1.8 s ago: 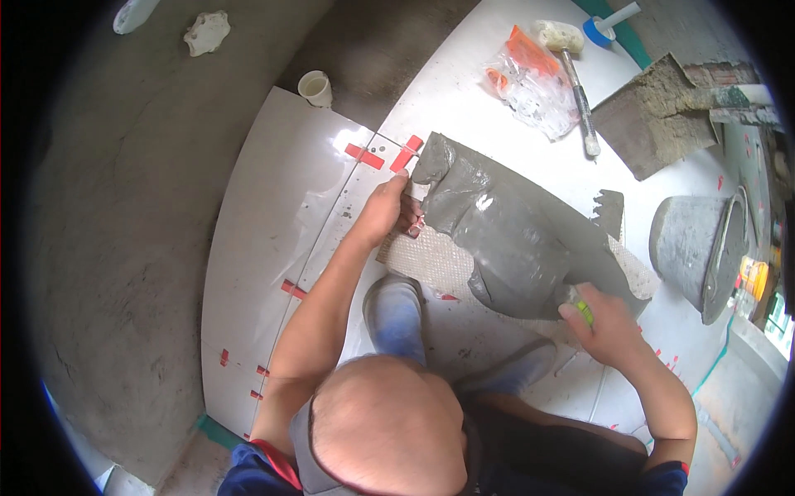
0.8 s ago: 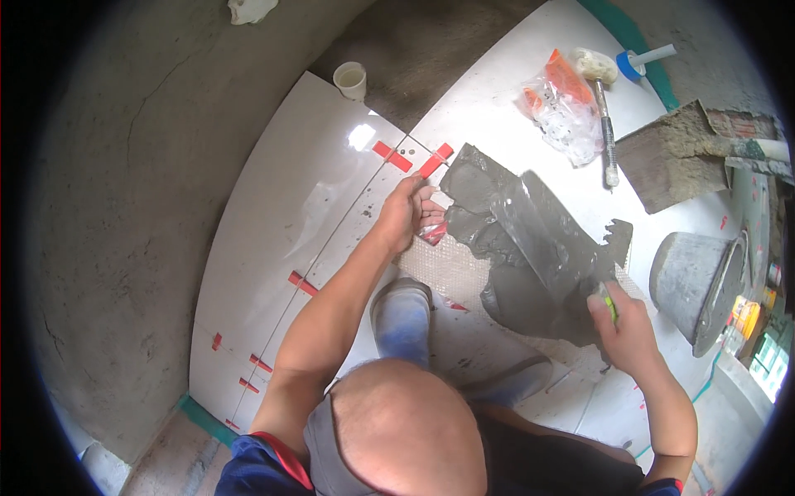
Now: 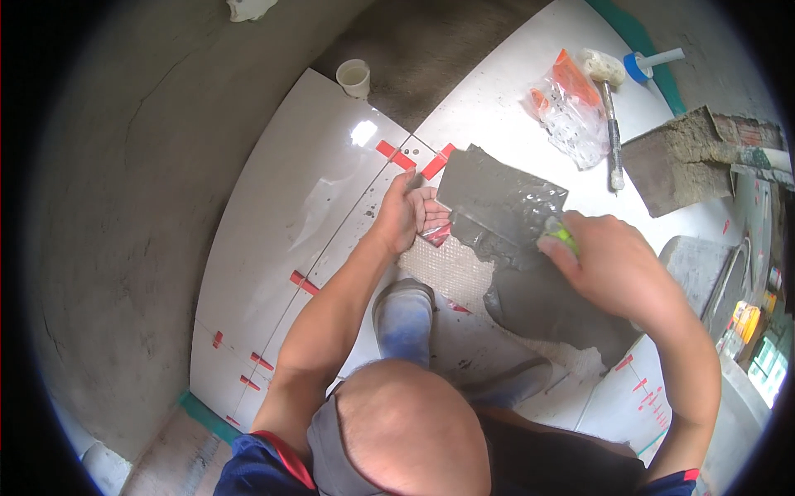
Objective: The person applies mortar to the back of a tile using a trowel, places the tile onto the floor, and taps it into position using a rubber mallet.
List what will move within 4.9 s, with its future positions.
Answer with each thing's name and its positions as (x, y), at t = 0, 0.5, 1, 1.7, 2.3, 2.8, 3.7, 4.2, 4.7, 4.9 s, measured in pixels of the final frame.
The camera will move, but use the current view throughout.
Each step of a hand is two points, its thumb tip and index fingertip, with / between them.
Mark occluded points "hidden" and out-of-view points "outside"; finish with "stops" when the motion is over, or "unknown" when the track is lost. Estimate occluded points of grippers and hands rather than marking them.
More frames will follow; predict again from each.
large white notched tile with mortar on its back: (528, 267) (529, 262) (527, 266) (542, 282) (537, 278) (545, 288) (537, 280) (531, 280) (534, 276) (535, 275)
flat trowel with green handle: (524, 213) (549, 192) (541, 245) (599, 329) (601, 347) (629, 360) (630, 377) (634, 295) (646, 297) (662, 300)
left hand: (413, 170)/(444, 195) (414, 170)/(442, 194) (417, 170)/(447, 191) (419, 175)/(434, 188) (416, 169)/(429, 185) (411, 166)/(425, 177) (410, 168)/(422, 180) (412, 168)/(421, 181) (410, 170)/(424, 183) (411, 172)/(426, 186)
right hand: (559, 239)/(582, 241) (579, 232)/(592, 233) (578, 286)/(588, 279) (593, 374)/(604, 369) (575, 386)/(586, 385) (612, 391)/(616, 393) (614, 400)/(611, 403) (629, 329)/(612, 337) (637, 333)/(641, 336) (649, 339)/(652, 342)

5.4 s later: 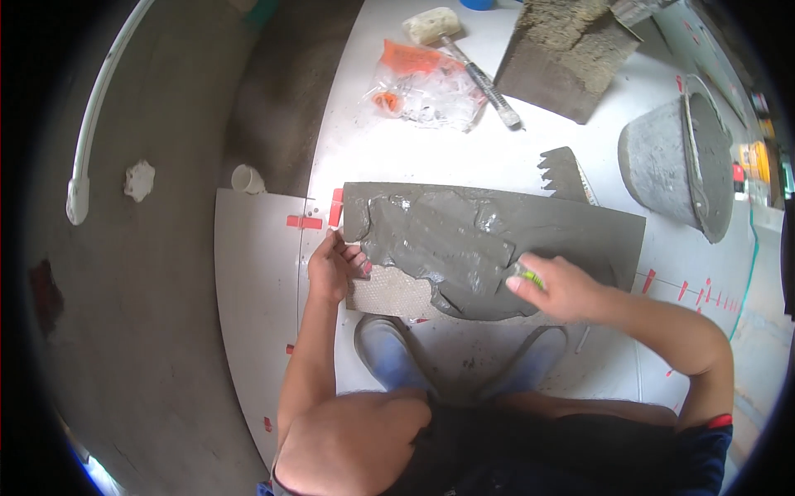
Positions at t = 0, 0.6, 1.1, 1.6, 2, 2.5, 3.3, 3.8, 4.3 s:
large white notched tile with mortar on its back: (494, 254) (490, 257) (481, 247) (480, 252) (481, 254) (476, 252) (472, 251) stops
flat trowel with green handle: (478, 254) (436, 223) (477, 288) (496, 322) (469, 351) (465, 330) (429, 329) (478, 286) (449, 308)
left hand: (333, 233)/(346, 236) (337, 236)/(352, 231) (333, 244)/(347, 245) (356, 278)/(359, 283) (355, 277)/(361, 282) stops
right hand: (514, 283)/(533, 279) (483, 244)/(500, 226) (520, 309)/(538, 295) (531, 352)/(539, 330) (506, 366)/(514, 348) (507, 364)/(518, 345) (470, 361)/(483, 340) (513, 318)/(526, 299) (492, 348)/(503, 325)

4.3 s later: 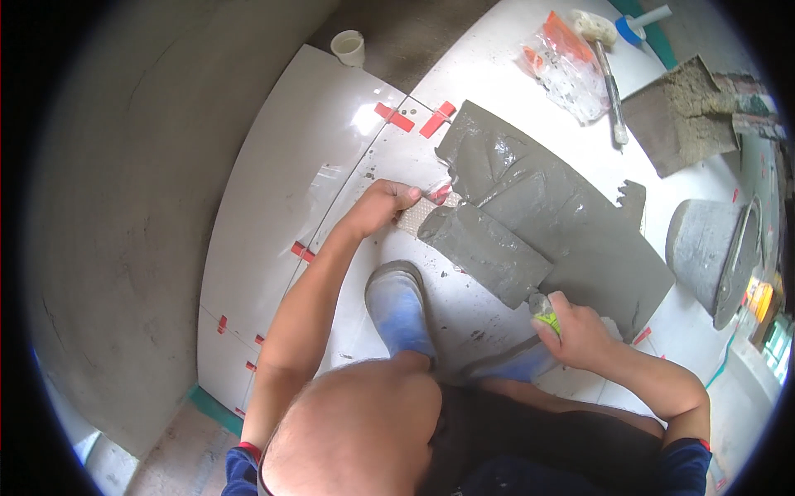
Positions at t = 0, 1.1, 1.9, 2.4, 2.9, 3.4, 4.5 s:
large white notched tile with mortar on its back: (547, 223) (535, 227) (534, 229) (532, 226) (547, 237) (545, 250) (543, 246)
flat trowel with green handle: (507, 270) (452, 278) (462, 282) (427, 300) (563, 314) (606, 373) (623, 334)
left hand: (420, 192)/(419, 207) (409, 170)/(407, 207) (397, 165)/(408, 201) (410, 154)/(406, 203) (390, 160)/(395, 195) (396, 184)/(389, 199) (398, 190)/(391, 201)
right hand: (535, 326)/(550, 308) (484, 324)/(503, 308) (496, 341)/(511, 320) (467, 341)/(485, 323) (584, 366)/(598, 351) (610, 411)/(617, 405) (625, 372)/(629, 363)

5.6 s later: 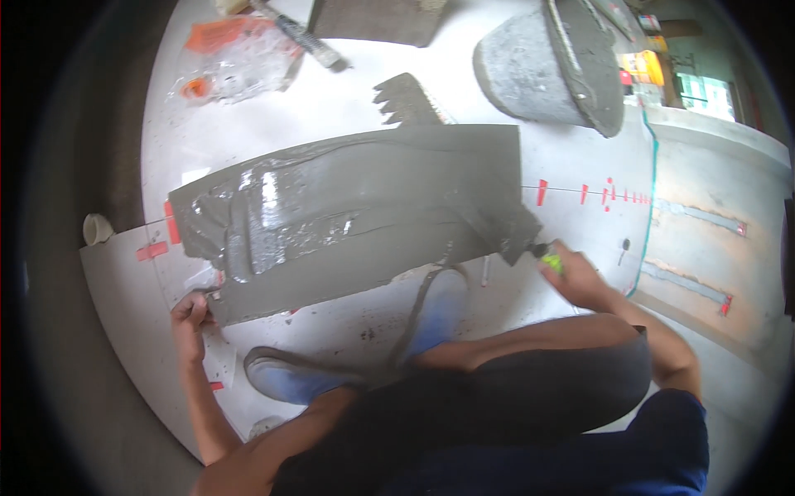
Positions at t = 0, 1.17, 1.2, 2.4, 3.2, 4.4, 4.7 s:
flat trowel with green handle: (512, 233) (522, 261) (521, 259) (525, 202) (452, 299) (515, 274) (601, 239)
right hand: (543, 269)/(551, 246) (531, 335)/(517, 321) (530, 340)/(514, 326) (544, 245)/(546, 248) (500, 317)/(505, 297) (546, 302)/(547, 299) (593, 282)/(589, 279)

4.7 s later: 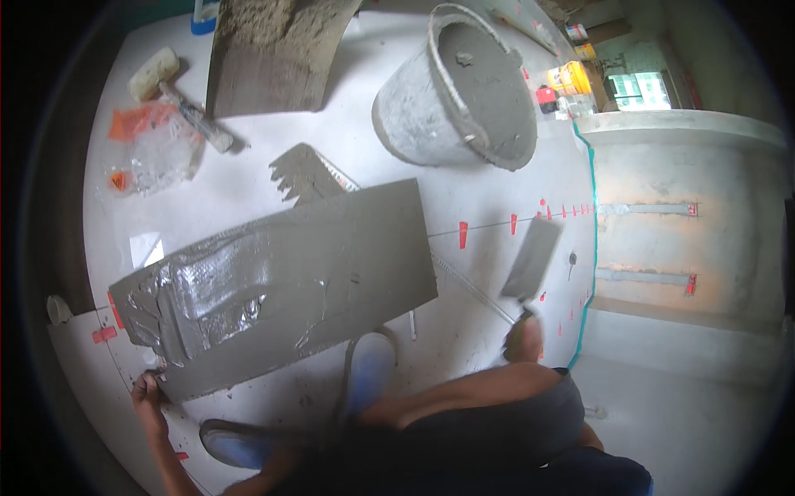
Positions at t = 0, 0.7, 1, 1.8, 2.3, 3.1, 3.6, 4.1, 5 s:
large white notched tile with mortar on its back: (286, 283) (276, 275) (277, 271) (263, 293) (252, 319) (69, 254) (134, 335) (105, 374) hidden
flat trowel with green handle: (528, 273) (556, 184) stops
left hand: (148, 376)/(158, 381) (142, 361)/(157, 356) (133, 339)/(153, 342) (120, 319)/(136, 315) (106, 336)/(127, 338) unknown
right hand: (526, 317)/(524, 314) (474, 230)/(476, 221) (426, 224)/(418, 242) (439, 217)/(436, 235) (439, 225)/(412, 244) (649, 93)/(673, 67) (565, 135)/(528, 90) (255, 52)/(220, 46) (86, 139)/(65, 145)

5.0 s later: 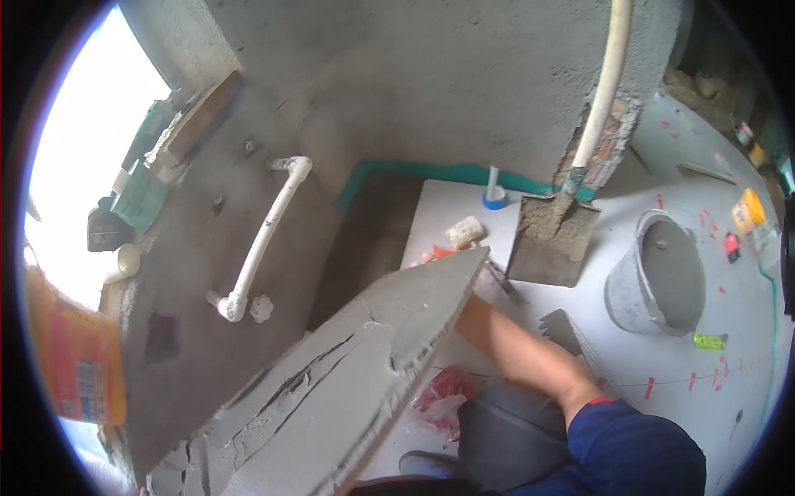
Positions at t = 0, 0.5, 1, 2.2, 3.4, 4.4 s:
large white notched tile with mortar on its back: (329, 397) (271, 391) (360, 370) (383, 262) (391, 259) (359, 243)
left hand: outside outside/(227, 486) (308, 471)/(309, 472) (373, 347)/(364, 352) (377, 341)/(367, 348) (377, 351)/(366, 355)
right hand: (434, 262)/(413, 255) (423, 194)/(410, 216) (418, 251)/(430, 261) (413, 163)/(427, 162) (401, 168)/(406, 167) (397, 186)/(405, 177)

